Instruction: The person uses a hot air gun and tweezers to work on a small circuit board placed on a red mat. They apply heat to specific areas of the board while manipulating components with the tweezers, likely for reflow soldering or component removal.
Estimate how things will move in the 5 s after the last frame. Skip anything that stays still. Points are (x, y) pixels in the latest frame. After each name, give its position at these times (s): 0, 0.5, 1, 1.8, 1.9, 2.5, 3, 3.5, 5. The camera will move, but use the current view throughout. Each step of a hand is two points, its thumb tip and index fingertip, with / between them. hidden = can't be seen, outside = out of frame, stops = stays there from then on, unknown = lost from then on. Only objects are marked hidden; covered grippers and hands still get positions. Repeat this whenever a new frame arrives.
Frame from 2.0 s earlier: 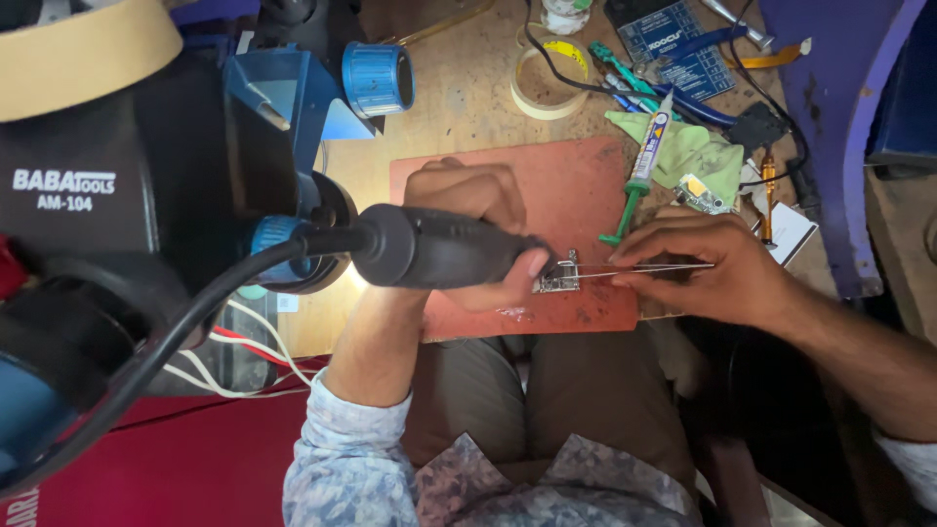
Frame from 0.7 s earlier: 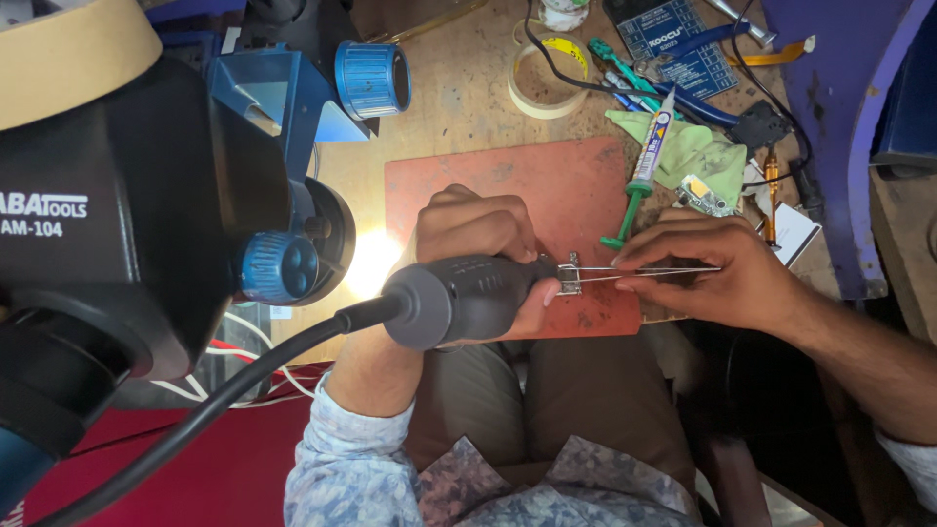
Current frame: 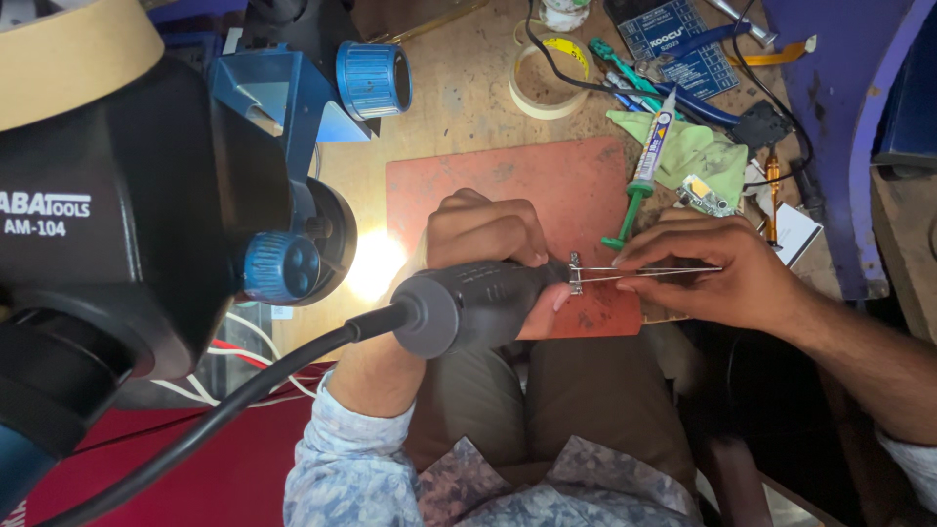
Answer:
left hand: (569, 293)/(527, 264) (563, 290)/(523, 268) (572, 303)/(534, 272) (565, 306)/(526, 275) (564, 305)/(529, 275) (556, 305)/(521, 274) (558, 298)/(521, 274) (565, 293)/(517, 272) (554, 305)/(518, 277)

